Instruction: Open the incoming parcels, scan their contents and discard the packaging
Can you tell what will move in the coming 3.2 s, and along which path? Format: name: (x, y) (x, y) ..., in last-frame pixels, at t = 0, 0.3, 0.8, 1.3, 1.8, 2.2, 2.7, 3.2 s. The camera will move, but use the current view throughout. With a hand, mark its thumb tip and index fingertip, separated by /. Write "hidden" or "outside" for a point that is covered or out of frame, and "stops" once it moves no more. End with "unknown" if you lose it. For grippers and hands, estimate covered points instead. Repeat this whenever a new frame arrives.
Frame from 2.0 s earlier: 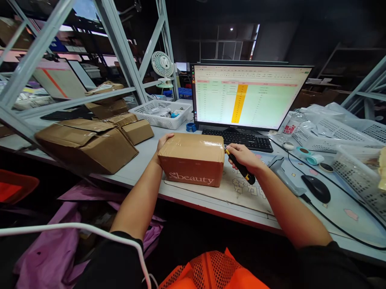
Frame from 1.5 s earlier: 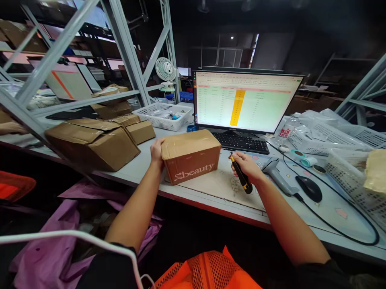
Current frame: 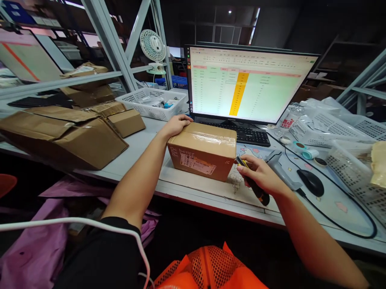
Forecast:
brown Sbeauty shipping box: (203, 150) (208, 153) (206, 157) (203, 152) (205, 153) (201, 158) stops
black and yellow utility knife: (254, 184) (257, 133) (266, 134) (276, 135) (248, 168) (264, 179) hidden hidden
left hand: (190, 123)/(192, 122) (204, 146)/(202, 135) (212, 158)/(206, 147) (213, 160)/(206, 146) (207, 150)/(204, 143) (201, 141)/(202, 133) (201, 124)/(195, 127) (199, 127)/(195, 129)
right hand: (237, 165)/(236, 163) (245, 137)/(244, 132) (183, 128)/(183, 131) (239, 143)/(232, 145) (248, 165)/(245, 160) (212, 159)/(209, 152) (213, 156)/(214, 157) (223, 192)/(216, 191)

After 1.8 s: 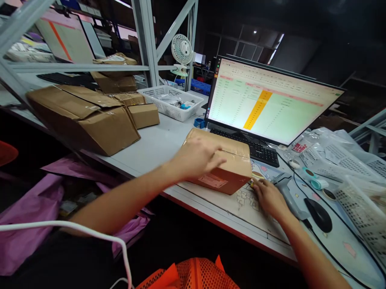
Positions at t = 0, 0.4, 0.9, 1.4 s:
brown Sbeauty shipping box: (220, 161) (213, 165) (209, 163) (211, 163)
black and yellow utility knife: (256, 185) (279, 203) hidden hidden
left hand: (223, 159)/(220, 151) (215, 148)/(217, 140) (216, 131)/(209, 133) (214, 133)/(209, 135)
right hand: (256, 182)/(253, 176) (226, 169)/(223, 162) (226, 166)/(228, 168) (237, 208)/(229, 205)

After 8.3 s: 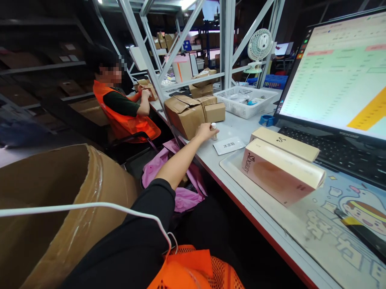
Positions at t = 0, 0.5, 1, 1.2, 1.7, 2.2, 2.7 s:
cream product box: (279, 173) (279, 173) (278, 170) (283, 180) (279, 197) (282, 200) (274, 193)
grey barcode scanner: hidden hidden outside outside outside (383, 252) outside
left hand: (219, 130)/(213, 130) (224, 126)/(219, 120) (267, 167)/(262, 144) (263, 178)/(255, 146) (250, 193)/(259, 190) (255, 199)/(269, 194) (245, 177)/(252, 164)

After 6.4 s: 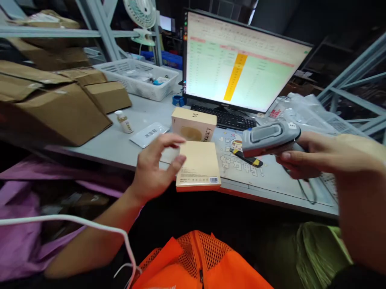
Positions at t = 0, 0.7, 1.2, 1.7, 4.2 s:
cream product box: (194, 126) (194, 126) (194, 126) (193, 126) (187, 116)
grey barcode scanner: (274, 140) (315, 162) (292, 171) (294, 167) (256, 156)
left hand: (184, 156)/(183, 143) (296, 199)/(287, 209) (289, 241)/(277, 228) (185, 132)/(179, 113) (181, 136)/(175, 118)
right hand: (305, 118)/(291, 120) (316, 155)/(298, 155) (291, 169)/(277, 167) (293, 175)/(279, 175) (264, 173)/(263, 164)

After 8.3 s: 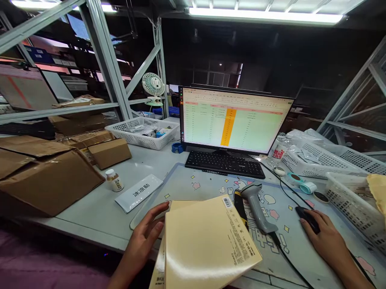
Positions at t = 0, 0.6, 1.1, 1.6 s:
grey barcode scanner: (258, 206) (258, 206) (258, 206) (255, 194)
black computer mouse: (308, 219) (307, 218) (313, 216) (318, 229)
left hand: (161, 221)/(167, 206) (162, 221)/(167, 210) (155, 238)/(159, 214) outside/(196, 256)
right hand: (303, 218)/(303, 212) (303, 218)/(303, 210) (297, 209)/(301, 199) (252, 200)/(257, 203)

